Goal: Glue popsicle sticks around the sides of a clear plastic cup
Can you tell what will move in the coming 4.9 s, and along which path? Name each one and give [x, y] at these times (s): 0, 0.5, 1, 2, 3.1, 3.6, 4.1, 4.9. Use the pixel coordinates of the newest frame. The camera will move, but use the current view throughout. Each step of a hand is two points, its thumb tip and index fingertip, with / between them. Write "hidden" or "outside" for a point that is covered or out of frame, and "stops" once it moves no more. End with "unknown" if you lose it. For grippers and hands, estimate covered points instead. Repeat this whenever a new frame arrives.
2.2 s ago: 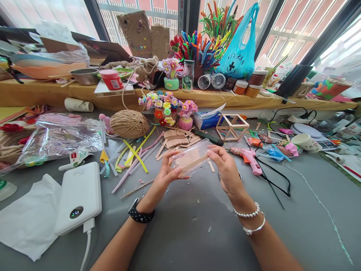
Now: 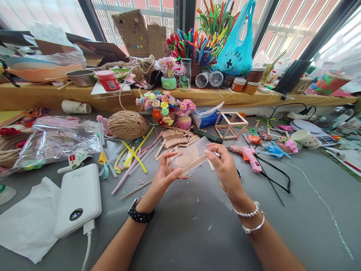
clear plastic cup with popsicle stick: [190, 157] [186, 151] [190, 160] [185, 167] [177, 159] [178, 158] [178, 158] [176, 155]
left hand: [182, 168]/[177, 155] [176, 162]/[172, 148] [189, 174]/[184, 153] [190, 174]/[181, 151] [183, 164]/[174, 153] [183, 165]/[174, 154] [183, 166]/[174, 154] [179, 163]/[174, 153]
right hand: [207, 152]/[206, 154] [209, 147]/[204, 143] [192, 161]/[200, 143] [187, 168]/[191, 147] [188, 168]/[185, 154] [192, 165]/[189, 150] [193, 166]/[190, 149] [189, 168]/[189, 151]

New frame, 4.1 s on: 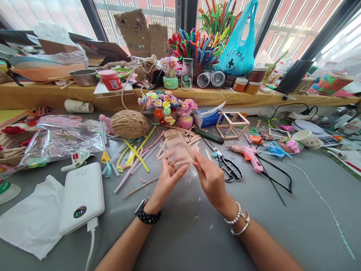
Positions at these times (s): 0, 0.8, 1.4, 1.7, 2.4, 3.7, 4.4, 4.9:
clear plastic cup with popsicle stick: [180, 157] [179, 154] [176, 153] [176, 154] [174, 154] stops
left hand: [185, 165]/[176, 153] [182, 162]/[176, 152] [177, 162]/[174, 150] [177, 162]/[174, 150] [179, 164]/[174, 147] [183, 165]/[172, 148] [182, 168]/[174, 146] [181, 167]/[174, 145]
right hand: [195, 165]/[192, 148] [191, 167]/[191, 150] [192, 169]/[190, 154] [193, 169]/[190, 152] [187, 174]/[188, 157] [184, 176]/[184, 159] [183, 179]/[184, 162] [183, 179]/[185, 164]

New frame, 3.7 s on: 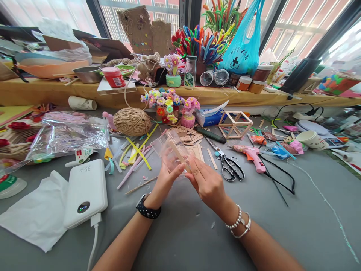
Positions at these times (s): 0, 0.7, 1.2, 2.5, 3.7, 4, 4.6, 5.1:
clear plastic cup with popsicle stick: [173, 152] [173, 152] [174, 152] [178, 154] [179, 157] [179, 155] stops
left hand: [185, 163]/[175, 146] [185, 166]/[176, 144] [184, 165]/[176, 143] [188, 166]/[178, 148] [190, 169]/[180, 150] [188, 165]/[179, 150] stops
right hand: [186, 174]/[187, 157] [185, 178]/[186, 160] [185, 177]/[188, 162] [192, 171]/[190, 157] [192, 170]/[191, 154] [190, 170]/[190, 155] [188, 173]/[190, 157] [188, 173]/[190, 158]

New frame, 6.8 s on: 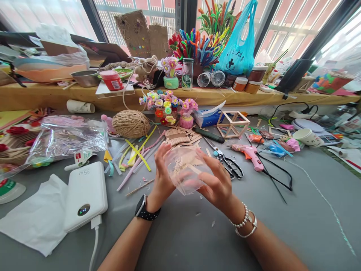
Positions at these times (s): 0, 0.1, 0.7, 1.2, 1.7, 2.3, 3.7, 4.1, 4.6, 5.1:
clear plastic cup with popsicle stick: [185, 169] [184, 169] [190, 153] [178, 147] [177, 148] [165, 160] [185, 158] [187, 158] [183, 157] [184, 157]
white tissue: [215, 108] [215, 108] [215, 108] [216, 107] [211, 89] [227, 141] [190, 154] [191, 154] [186, 154] [187, 154]
left hand: [190, 174]/[164, 145] [190, 175]/[167, 144] [190, 171]/[175, 151] [173, 155]/[164, 147] [161, 149]/[166, 148] [155, 148]/[172, 147] unknown
right hand: [190, 184]/[193, 181] [190, 183]/[194, 184] [197, 160]/[212, 136] [206, 124]/[203, 122] [211, 85]/[220, 72] [239, 129]/[235, 114] [202, 159]/[202, 161] [201, 155]/[211, 149] [202, 164]/[193, 162] [201, 163]/[192, 162]

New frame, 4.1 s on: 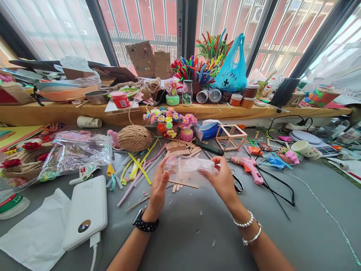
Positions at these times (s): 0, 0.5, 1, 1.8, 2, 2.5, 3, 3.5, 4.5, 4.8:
clear plastic cup with popsicle stick: [187, 172] [183, 170] [184, 171] [186, 174] [185, 175] [185, 177] [185, 179] [185, 179] [184, 180] [182, 178]
white tissue: [192, 168] [186, 168] [187, 168] [190, 171] [189, 172] [187, 174] [187, 175] stops
right hand: [201, 169]/[210, 162] [203, 177]/[193, 175] [201, 177]/[193, 175] [194, 176]/[202, 174] [193, 176]/[202, 176] [191, 178]/[199, 179] [191, 181]/[196, 183] [190, 181]/[195, 183] [188, 182]/[191, 185] [187, 182]/[191, 187]

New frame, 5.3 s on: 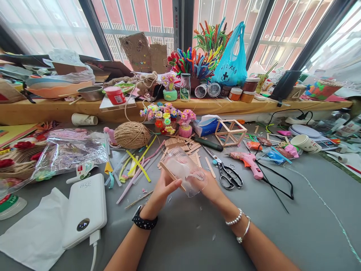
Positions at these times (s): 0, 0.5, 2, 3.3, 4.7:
left hand: [180, 178]/[174, 155] [180, 173]/[175, 154] [171, 166]/[177, 160] [174, 168]/[178, 161] [166, 161]/[175, 159]
right hand: [186, 177]/[187, 180] [187, 177]/[187, 177] [188, 176]/[188, 174] [189, 175]/[187, 168] [188, 183]/[180, 178]

